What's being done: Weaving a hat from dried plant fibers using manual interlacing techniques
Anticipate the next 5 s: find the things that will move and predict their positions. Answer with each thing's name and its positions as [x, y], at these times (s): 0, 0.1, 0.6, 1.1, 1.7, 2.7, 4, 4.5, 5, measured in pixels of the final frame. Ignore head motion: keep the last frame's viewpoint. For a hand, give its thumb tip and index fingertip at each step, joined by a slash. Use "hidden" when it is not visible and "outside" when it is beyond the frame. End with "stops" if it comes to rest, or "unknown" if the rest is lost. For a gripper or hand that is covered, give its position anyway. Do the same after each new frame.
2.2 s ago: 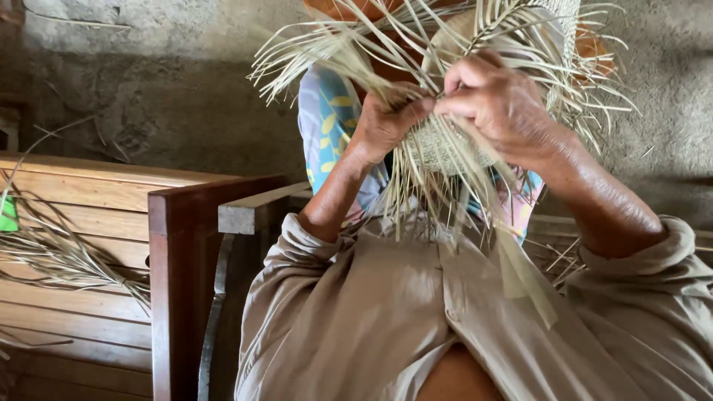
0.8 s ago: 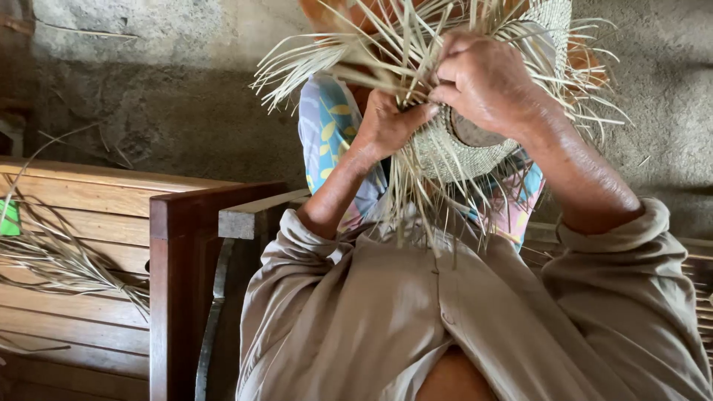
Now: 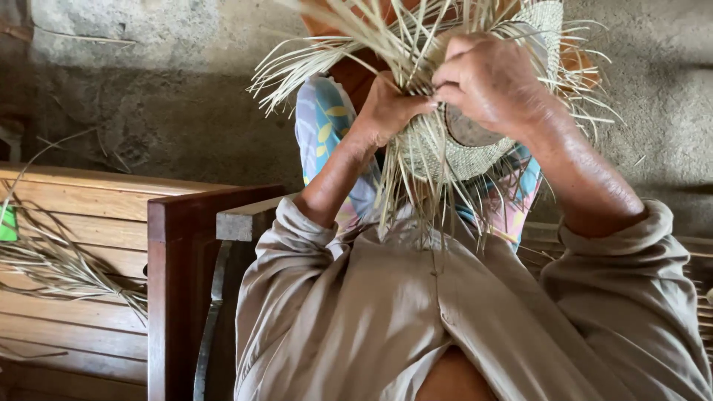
left hand: [444, 100]/[441, 88] [435, 98]/[434, 100] [434, 105]/[428, 91] [443, 90]/[445, 87] [447, 94]/[439, 97] [445, 96]/[440, 86] [433, 91]/[434, 91] [404, 104]/[398, 114] [403, 113]/[400, 106]
right hand: [432, 90]/[440, 87] [435, 87]/[440, 86] [424, 65]/[438, 71] [436, 76]/[446, 75] [459, 105]/[467, 104] [478, 65]/[481, 75] [436, 111]/[444, 112] [342, 182]/[356, 178] [366, 168]/[356, 157]

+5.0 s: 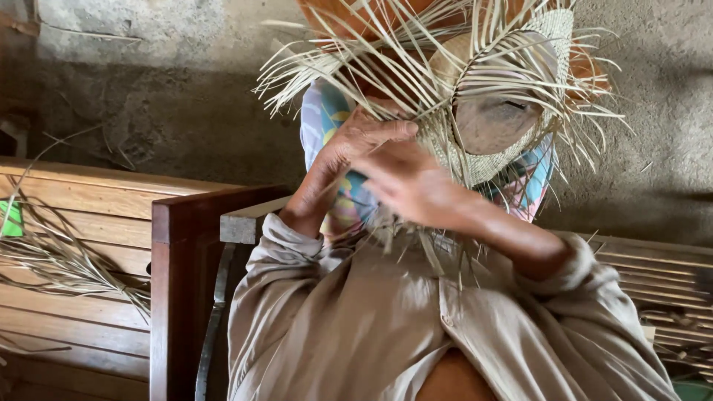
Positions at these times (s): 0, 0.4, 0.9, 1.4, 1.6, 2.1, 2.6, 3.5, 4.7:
left hand: [408, 118]/[406, 111] [391, 147]/[391, 136] [391, 145]/[390, 144] [390, 143]/[390, 146] [385, 141]/[390, 143] [386, 141]/[398, 139] [394, 138]/[400, 132] [398, 136]/[389, 143] [416, 139]/[416, 139]
right hand: [370, 174]/[361, 163] [460, 143]/[463, 154] [462, 92]/[454, 107] [395, 129]/[389, 141] [390, 138]/[381, 139] [382, 140]/[391, 141] [382, 128]/[392, 127] [458, 141]/[460, 124] [467, 134]/[487, 143]

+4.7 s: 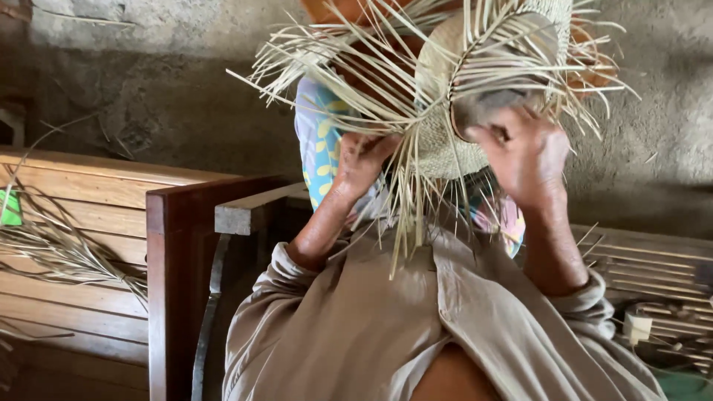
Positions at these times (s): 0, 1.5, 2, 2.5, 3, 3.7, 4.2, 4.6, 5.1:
left hand: [410, 131]/[410, 131] [407, 131]/[399, 142] [414, 132]/[410, 134] [415, 123]/[417, 126] [407, 114]/[405, 124] [417, 122]/[417, 114] [415, 115]/[413, 102] [406, 121]/[408, 129] [426, 112]/[424, 112]
right hand: [462, 125]/[483, 135] [404, 110]/[396, 115] [403, 105]/[403, 113] [419, 115]/[417, 125] [402, 106]/[410, 112] [402, 104]/[408, 108] [413, 97]/[411, 108] [416, 118]/[413, 126] [414, 102]/[422, 94]

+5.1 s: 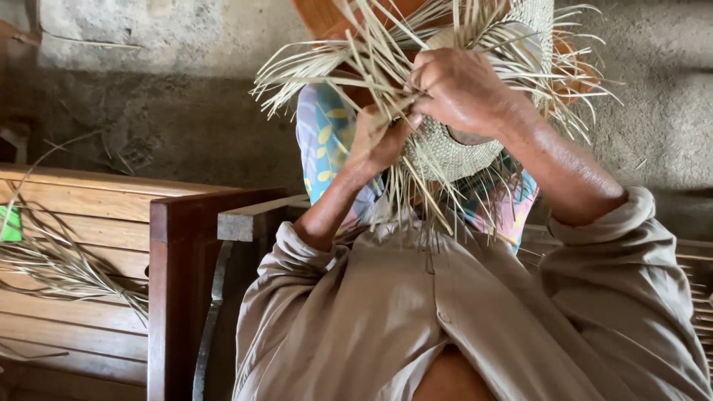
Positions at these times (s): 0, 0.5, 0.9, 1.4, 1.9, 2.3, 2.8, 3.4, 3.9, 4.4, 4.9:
left hand: [424, 114]/[422, 113] [428, 108]/[425, 102] [429, 111]/[427, 109] [432, 107]/[428, 112] [440, 104]/[441, 97] [438, 102]/[437, 93] [437, 102]/[432, 100] [439, 96]/[437, 96] [439, 89]/[431, 101] [442, 99]/[437, 103] [444, 95]/[442, 85]
right hand: [413, 106]/[420, 98] [415, 95]/[419, 92] [428, 112]/[429, 112] [424, 101]/[433, 100] [436, 105]/[444, 106] [428, 94]/[434, 90] [434, 91]/[447, 95] [433, 81]/[437, 81] [457, 135]/[450, 132] [469, 88]/[489, 82] [444, 68]/[448, 98]

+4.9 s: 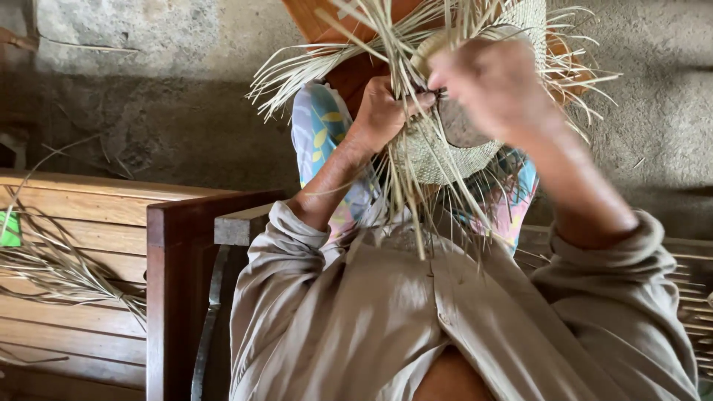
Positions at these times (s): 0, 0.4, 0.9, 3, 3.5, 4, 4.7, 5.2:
partly woven straw hat on a round mold: [456, 100] [454, 97] [455, 93] [458, 87] [466, 85] [462, 103] stops
single dried fiber strand: hidden hidden hidden hidden hidden [487, 172] [446, 141] [491, 104]
left hand: [436, 98]/[434, 88] [410, 76]/[400, 83] [394, 132]/[388, 113] unknown
right hand: [434, 72]/[440, 102] [357, 192]/[382, 181] [386, 195]/[392, 190] [505, 94]/[503, 104] [502, 109]/[505, 127] [415, 188]/[409, 170] [588, 60]/[594, 71] unknown

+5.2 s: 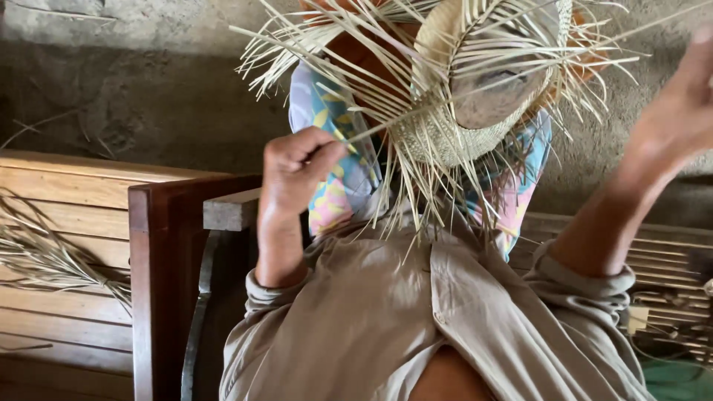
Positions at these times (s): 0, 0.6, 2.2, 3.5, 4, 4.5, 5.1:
single dried fiber strand: [507, 80] [401, 137] hidden hidden hidden hidden hidden
left hand: [345, 147]/[342, 157] [341, 138]/[336, 138] [383, 125]/[384, 133] [382, 132]/[383, 131] [388, 128]/[388, 126] [384, 124]/[383, 134] [393, 124]/[388, 119]

